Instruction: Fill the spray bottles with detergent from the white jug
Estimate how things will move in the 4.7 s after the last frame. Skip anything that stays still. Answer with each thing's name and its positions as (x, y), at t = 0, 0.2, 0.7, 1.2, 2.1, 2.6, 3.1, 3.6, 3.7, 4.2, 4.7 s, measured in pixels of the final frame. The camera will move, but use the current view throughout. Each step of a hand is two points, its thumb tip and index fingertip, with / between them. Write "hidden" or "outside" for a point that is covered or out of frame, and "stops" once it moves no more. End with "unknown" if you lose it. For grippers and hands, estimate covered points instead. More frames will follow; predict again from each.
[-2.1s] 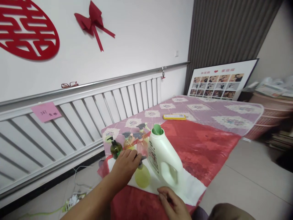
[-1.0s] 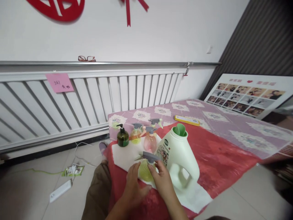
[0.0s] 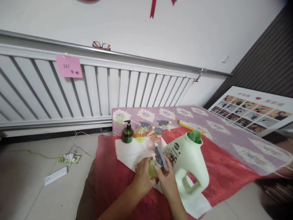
yellow spray bottle: (153, 169) (153, 169) (151, 171) (152, 171) (152, 170) (151, 170) (153, 169) (156, 168) (156, 169) (156, 174) (155, 176)
right hand: (155, 164)/(159, 155) (156, 164)/(156, 158) (152, 162)/(157, 161) (157, 165)/(157, 158) (158, 165)/(156, 159) (155, 164)/(156, 161) (152, 160)/(157, 162) (152, 161)/(157, 163) (152, 162)/(157, 163) (153, 167)/(155, 162) (155, 167)/(159, 161)

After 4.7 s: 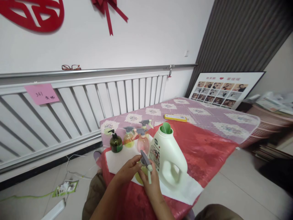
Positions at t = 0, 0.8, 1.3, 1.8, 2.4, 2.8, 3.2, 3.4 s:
grey spray head with pale green trigger: (145, 160) (143, 161) (140, 160) (140, 159) (139, 158) (140, 158) stops
left hand: (143, 164)/(147, 156) (144, 180)/(139, 159) (144, 180)/(140, 160) unknown
right hand: (141, 167)/(144, 160) (144, 168)/(141, 154) (140, 165)/(143, 157) (140, 164)/(140, 159) (141, 164)/(141, 163) (139, 164)/(142, 159) (141, 164)/(142, 158) (141, 167)/(142, 160)

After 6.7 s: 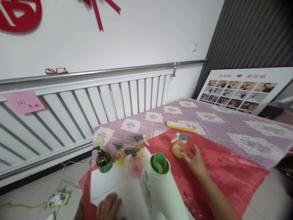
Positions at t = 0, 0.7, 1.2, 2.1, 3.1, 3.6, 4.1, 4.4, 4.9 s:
yellow spray bottle: (179, 149) (175, 144) stops
pink spray bottle: (136, 166) (136, 166) (133, 163) (118, 200) (122, 203) (124, 203) stops
grey spray head with pink trigger: (132, 152) (132, 152) (135, 148) (118, 184) (115, 196) (115, 195) (119, 190) (122, 187) (122, 185)
right hand: (181, 151)/(191, 143) (119, 196)/(129, 174) (130, 152)/(138, 145) (110, 193)/(114, 185) (110, 202)/(116, 190) (108, 203)/(115, 188) (111, 200)/(116, 191) (111, 199)/(117, 190) (110, 196)/(118, 181)

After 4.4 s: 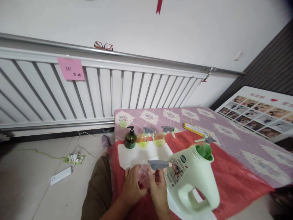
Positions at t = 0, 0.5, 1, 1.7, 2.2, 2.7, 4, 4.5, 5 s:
pink spray bottle: (144, 177) (145, 177) (146, 175) (146, 176) (145, 177) (146, 176) (154, 177) stops
grey spray head with pink trigger: (159, 165) (164, 163) (186, 147) (125, 158) (127, 159) (127, 159) (131, 160) (130, 158) (130, 155)
left hand: (143, 185)/(140, 167) (145, 187)/(140, 167) (145, 188)/(139, 166) (148, 189)/(141, 166) (148, 189)/(140, 165) (146, 188)/(140, 166) (132, 160)/(131, 154) (130, 161)/(132, 156) (128, 158)/(131, 154)
right hand: (149, 170)/(151, 165) (153, 168)/(154, 159) (171, 154)/(173, 147) (130, 164)/(130, 161) (128, 163)/(129, 160) (148, 168)/(151, 151) (151, 179)/(159, 167) stops

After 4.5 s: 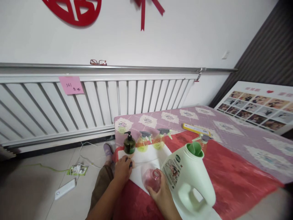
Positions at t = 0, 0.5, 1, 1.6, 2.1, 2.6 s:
left hand: (130, 167)/(131, 162) (128, 164)/(130, 159) (127, 175)/(129, 176) (140, 192)/(140, 173) (147, 193)/(143, 168) (148, 186)/(143, 164)
right hand: (150, 183)/(157, 170) (151, 184)/(157, 170) (151, 184)/(157, 170) (149, 186)/(156, 168) (165, 204)/(166, 191) (214, 212)/(213, 201)

